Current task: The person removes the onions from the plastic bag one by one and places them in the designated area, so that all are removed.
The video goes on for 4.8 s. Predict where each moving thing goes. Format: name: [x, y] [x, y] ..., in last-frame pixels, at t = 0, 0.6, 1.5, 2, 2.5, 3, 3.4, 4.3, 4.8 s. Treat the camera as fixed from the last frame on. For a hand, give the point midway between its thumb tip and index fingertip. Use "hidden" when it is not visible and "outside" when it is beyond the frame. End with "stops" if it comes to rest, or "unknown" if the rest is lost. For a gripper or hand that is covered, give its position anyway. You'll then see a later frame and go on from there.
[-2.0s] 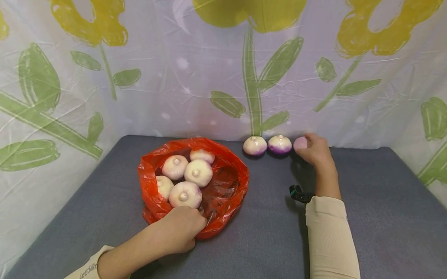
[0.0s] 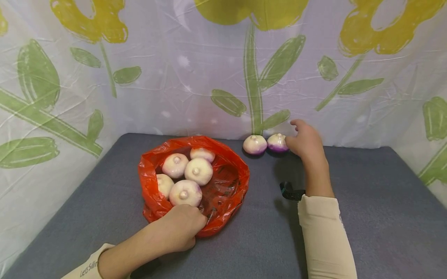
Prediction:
purple and white onion: [199, 172] [199, 172] [199, 172] [199, 172] [196, 171] [200, 174] [209, 181] [210, 183] [210, 184]
right hand: [286, 130] [265, 128] [207, 156] [196, 167] [197, 181] [199, 180] [203, 180] [206, 188] [206, 187]

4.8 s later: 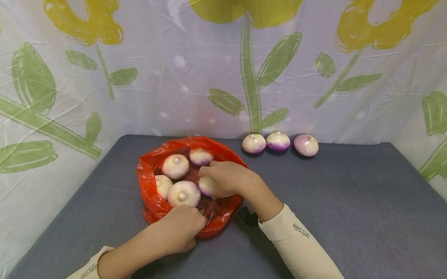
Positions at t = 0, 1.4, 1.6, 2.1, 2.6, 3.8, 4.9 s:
purple and white onion: [209, 184] [211, 182] [211, 180] [214, 176] [220, 169] [245, 150] [270, 139]
right hand: [205, 188] [209, 186] [208, 186] [207, 178] [212, 171] [238, 149] [264, 138]

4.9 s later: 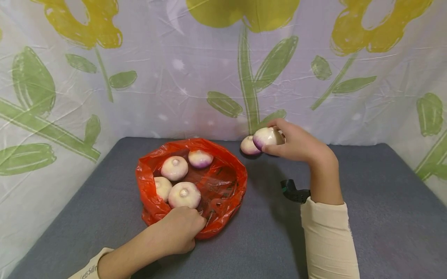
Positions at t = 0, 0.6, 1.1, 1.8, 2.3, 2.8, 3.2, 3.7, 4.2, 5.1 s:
purple and white onion: [267, 140] [279, 137] [295, 128] [311, 125] [324, 130] [329, 138] [331, 142] [327, 147] [322, 144] [324, 144]
right hand: [262, 140] [272, 135] [286, 126] [305, 122] [318, 127] [325, 133] [327, 137] [325, 144] [320, 143] [323, 132]

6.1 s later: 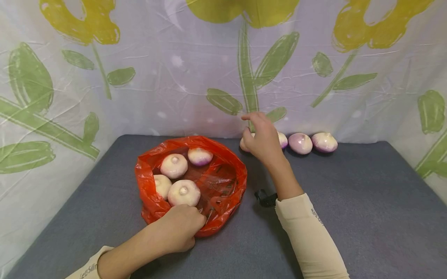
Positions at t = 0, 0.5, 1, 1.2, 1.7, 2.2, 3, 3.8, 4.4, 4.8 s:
purple and white onion: [200, 156] [200, 156] [199, 156] [198, 155] [198, 155] [199, 156] [202, 173] [212, 182] [220, 180] [229, 178]
right hand: [241, 124] [200, 154] [194, 164] [194, 165] [197, 162] [197, 161] [200, 174] [209, 184] [213, 181] [222, 180]

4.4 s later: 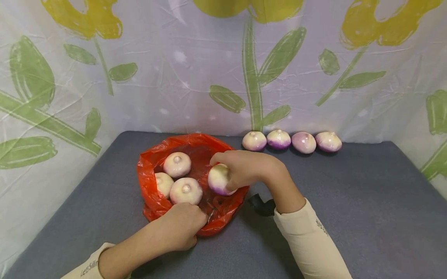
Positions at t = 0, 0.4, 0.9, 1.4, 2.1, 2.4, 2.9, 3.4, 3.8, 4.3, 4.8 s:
purple and white onion: [222, 179] [232, 177] [245, 169] [263, 160] [263, 161] [260, 163] [257, 163] [256, 165] [257, 165] [257, 164] [255, 160]
right hand: [216, 180] [225, 179] [238, 172] [252, 159] [252, 159] [248, 160] [245, 159] [245, 158] [248, 159] [252, 161] [251, 158]

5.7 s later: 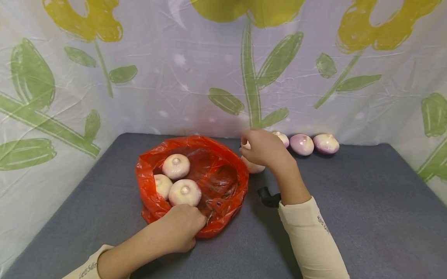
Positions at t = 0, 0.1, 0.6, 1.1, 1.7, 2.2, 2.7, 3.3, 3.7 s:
purple and white onion: [185, 193] [185, 193] [185, 193] [184, 194] [186, 194] [189, 194] [197, 196] [203, 198] [208, 197]
right hand: [239, 149] [233, 149] [199, 170] [188, 191] [190, 191] [192, 191] [191, 197] [192, 201] [199, 198]

